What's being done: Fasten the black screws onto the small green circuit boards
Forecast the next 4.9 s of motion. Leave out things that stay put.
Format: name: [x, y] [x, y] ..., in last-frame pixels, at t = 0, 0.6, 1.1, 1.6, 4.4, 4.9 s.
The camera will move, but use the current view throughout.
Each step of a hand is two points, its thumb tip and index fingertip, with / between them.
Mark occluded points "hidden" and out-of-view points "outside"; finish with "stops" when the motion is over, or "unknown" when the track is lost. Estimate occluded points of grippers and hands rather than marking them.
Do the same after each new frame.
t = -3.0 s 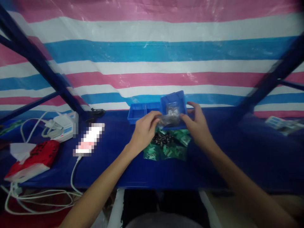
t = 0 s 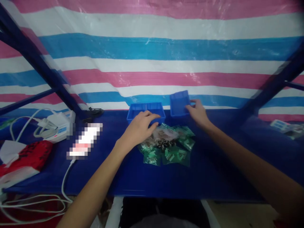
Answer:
small blue plastic tray: [180, 104] [172, 112] [173, 114] [171, 113] stops
left hand: [157, 123]/[161, 117] [147, 118]/[151, 117] [148, 118]/[152, 118] [147, 120]/[150, 113] [149, 138]/[151, 128] [154, 119]/[158, 114]
right hand: [186, 106]/[189, 101] [178, 110]/[177, 112] [178, 110]/[180, 112] [185, 118]/[186, 109] [196, 136]/[183, 129] [190, 127]/[184, 127]

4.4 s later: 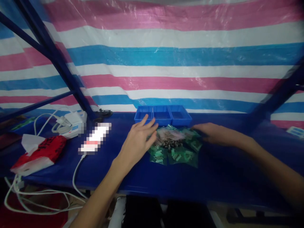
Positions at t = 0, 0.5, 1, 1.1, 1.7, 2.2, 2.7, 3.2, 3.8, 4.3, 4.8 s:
green bag of small circuit boards: [191, 134] [191, 134] [179, 113] [172, 117] [175, 123] [173, 121] [174, 123] [172, 122] [170, 122] [170, 118] [147, 111]
left hand: [156, 135]/[159, 126] [161, 118]/[165, 114] [167, 127]/[173, 117] [168, 128]/[173, 117] [167, 128]/[173, 118] [168, 123]/[170, 115] [169, 129]/[176, 117] [168, 124]/[173, 117] [167, 128]/[169, 125] [168, 125]/[171, 119] [147, 111]/[148, 111]
right hand: [203, 137]/[190, 131] [197, 128]/[190, 129] [181, 115]/[180, 110] [175, 118]/[174, 112] [174, 126]/[176, 118] [175, 125]/[176, 127] [174, 128]/[174, 129] [175, 125]/[175, 120] [177, 128]/[174, 116] [176, 129]/[172, 118] [175, 129]/[171, 122]

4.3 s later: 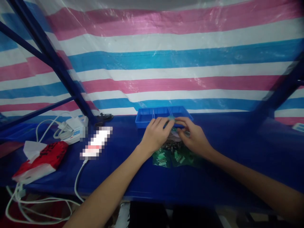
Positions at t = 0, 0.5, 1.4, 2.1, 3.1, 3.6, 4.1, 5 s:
green bag of small circuit boards: [171, 120] [148, 113] [145, 120] stops
small clear plastic bag: hidden hidden hidden [171, 132] [173, 131] [175, 131] [175, 130] [175, 124]
left hand: [170, 126]/[173, 121] [147, 113]/[149, 113] [165, 129]/[167, 126] [170, 136]/[167, 135] [175, 128]/[174, 117] [176, 128]/[173, 119] [172, 124]/[171, 120] [171, 125]/[172, 118]
right hand: [178, 130]/[174, 119] [177, 131]/[172, 123] [177, 131]/[176, 134] [175, 133]/[173, 137] [174, 129]/[173, 126] [171, 134]/[169, 131] [171, 135]/[169, 128] [177, 125]/[178, 131]

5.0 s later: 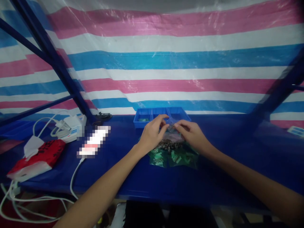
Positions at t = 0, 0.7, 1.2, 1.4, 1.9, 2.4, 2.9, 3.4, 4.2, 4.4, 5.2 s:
small clear plastic bag: [171, 124] [169, 123] [177, 114] [176, 118] stops
left hand: [168, 125]/[170, 118] [167, 125]/[169, 120] [165, 126]/[169, 121] [167, 130]/[172, 127] [163, 131]/[165, 131] [163, 131]/[165, 131] [167, 133]/[168, 131] [170, 131]/[170, 129] [170, 128]/[172, 126] stops
right hand: [174, 125]/[175, 131] [173, 126]/[171, 125] [181, 119]/[179, 113] [183, 119]/[180, 114] [169, 147]/[169, 148] [171, 148]/[168, 149] [173, 131]/[172, 132] [172, 130]/[172, 132] [173, 129]/[171, 127] stops

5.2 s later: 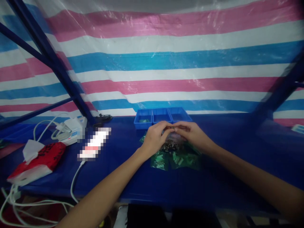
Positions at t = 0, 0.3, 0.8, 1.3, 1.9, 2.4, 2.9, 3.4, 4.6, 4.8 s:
small clear plastic bag: hidden hidden hidden hidden [166, 133] [163, 133] [164, 130] [168, 130] [172, 128] [174, 129]
left hand: [173, 129]/[173, 127] [167, 127]/[169, 121] [157, 126]/[159, 124] [165, 134]/[165, 128] [162, 132]/[170, 128] [160, 125]/[166, 125] [161, 122]/[164, 122] [168, 122]/[169, 122] [171, 130]/[172, 125] [173, 134]/[174, 126]
right hand: [174, 129]/[171, 128] [173, 123]/[171, 125] [172, 121]/[169, 122] [174, 134]/[170, 136] [174, 135]/[169, 136] [174, 134]/[169, 137] [172, 134]/[170, 127] [175, 130]/[172, 132] [176, 127]/[175, 127] [177, 125]/[178, 123]

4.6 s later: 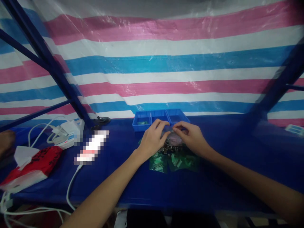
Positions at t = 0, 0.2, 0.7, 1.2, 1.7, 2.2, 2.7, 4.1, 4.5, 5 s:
small clear plastic bag: [170, 130] [173, 131] [169, 128] [170, 129] [179, 113] [179, 119] stops
left hand: [170, 132]/[170, 127] [172, 136]/[172, 128] [167, 129]/[169, 125] [168, 133]/[170, 129] [165, 131]/[168, 127] [163, 133]/[164, 132] [164, 135]/[165, 132] [162, 127]/[167, 121] [163, 130]/[169, 126] [167, 129]/[167, 123]
right hand: [175, 129]/[173, 129] [175, 127]/[176, 125] [173, 131]/[173, 133] [173, 131]/[172, 134] [180, 118]/[177, 113] [175, 131]/[172, 132] [174, 135]/[169, 135] [174, 129]/[171, 126] [175, 128]/[171, 125] [173, 130]/[172, 135]

